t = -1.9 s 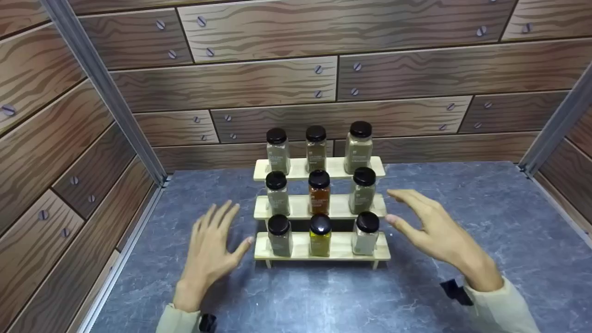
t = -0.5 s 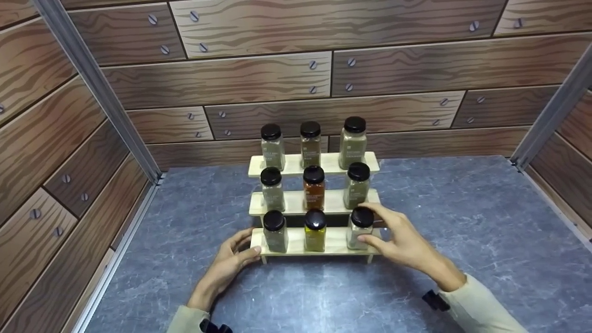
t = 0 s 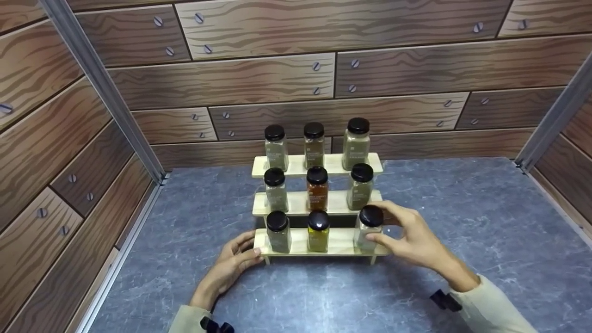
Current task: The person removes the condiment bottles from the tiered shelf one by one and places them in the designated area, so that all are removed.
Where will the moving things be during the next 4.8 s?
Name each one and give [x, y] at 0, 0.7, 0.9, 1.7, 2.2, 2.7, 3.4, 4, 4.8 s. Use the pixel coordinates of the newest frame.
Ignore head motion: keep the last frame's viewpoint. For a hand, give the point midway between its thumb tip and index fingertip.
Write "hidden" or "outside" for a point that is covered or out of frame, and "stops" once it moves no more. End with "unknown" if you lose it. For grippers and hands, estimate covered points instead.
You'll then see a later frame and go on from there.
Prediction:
black-capped bottle of white seasoning: [368, 228] [391, 203] [400, 194] [404, 185] [401, 189] [400, 196] [398, 203] stops
right hand: [371, 226] [396, 203] [403, 195] [407, 185] [404, 189] [404, 196] [402, 204] [403, 202] [392, 202]

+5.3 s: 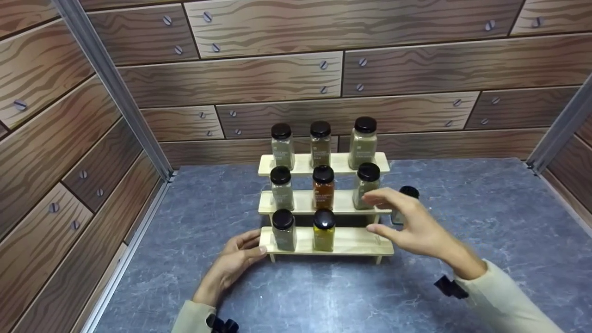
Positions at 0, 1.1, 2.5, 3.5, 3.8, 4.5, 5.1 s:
black-capped bottle of yellow seasoning: [324, 230] [323, 231] [347, 217] [389, 203] [403, 194] [427, 180] [436, 179]
right hand: [371, 217] [330, 224] [348, 215] [389, 200] [403, 192] [427, 178] [436, 176]

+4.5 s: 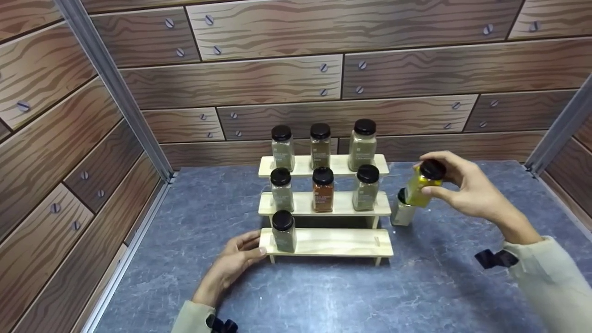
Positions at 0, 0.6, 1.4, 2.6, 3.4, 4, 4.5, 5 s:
black-capped bottle of yellow seasoning: [426, 182] [435, 181] [440, 187] [427, 206] stops
right hand: [425, 180] [435, 178] [440, 184] [428, 203] [429, 206] [431, 194] [411, 196] [382, 205]

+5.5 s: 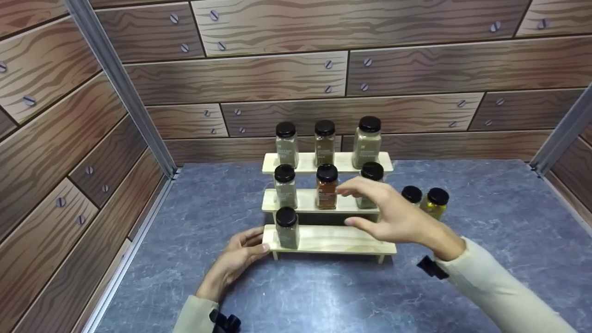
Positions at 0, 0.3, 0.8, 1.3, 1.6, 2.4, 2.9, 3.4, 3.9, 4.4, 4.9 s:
black-capped bottle of dark grey seasoning: [288, 228] [288, 228] [288, 228] [287, 228] [287, 228] [298, 218] [317, 211] [345, 203] [374, 196] [392, 194] [415, 185]
right hand: [348, 210] [332, 215] [311, 222] [296, 225] [291, 226] [302, 215] [322, 206] [350, 200] [379, 191] [397, 189] [420, 181]

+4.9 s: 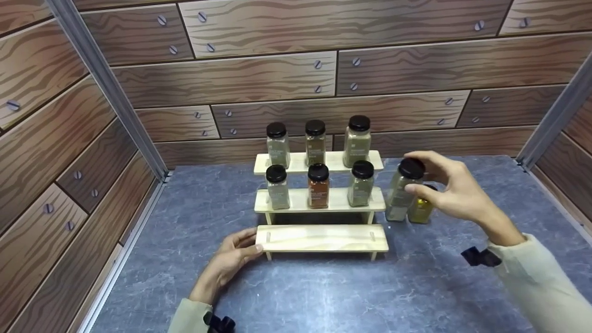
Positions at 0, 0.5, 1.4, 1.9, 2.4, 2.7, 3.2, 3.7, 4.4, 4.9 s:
black-capped bottle of dark grey seasoning: [405, 182] [424, 173] [445, 169] [453, 172] [455, 177] [455, 182] [451, 191] [447, 199] [445, 204] [446, 205]
right hand: [409, 178] [431, 169] [450, 164] [458, 167] [460, 173] [460, 178] [457, 187] [453, 196] [453, 201] [452, 201]

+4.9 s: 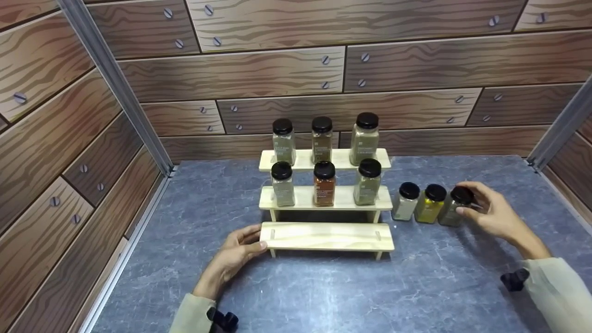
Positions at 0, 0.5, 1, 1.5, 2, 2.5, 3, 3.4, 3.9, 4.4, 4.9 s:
black-capped bottle of green herbs: [367, 182] [367, 182] [367, 182] [367, 182] [367, 182] [367, 181] [369, 179] [377, 176] [391, 179] [403, 183] [411, 190]
right hand: [460, 201] [458, 186] [432, 179] unknown

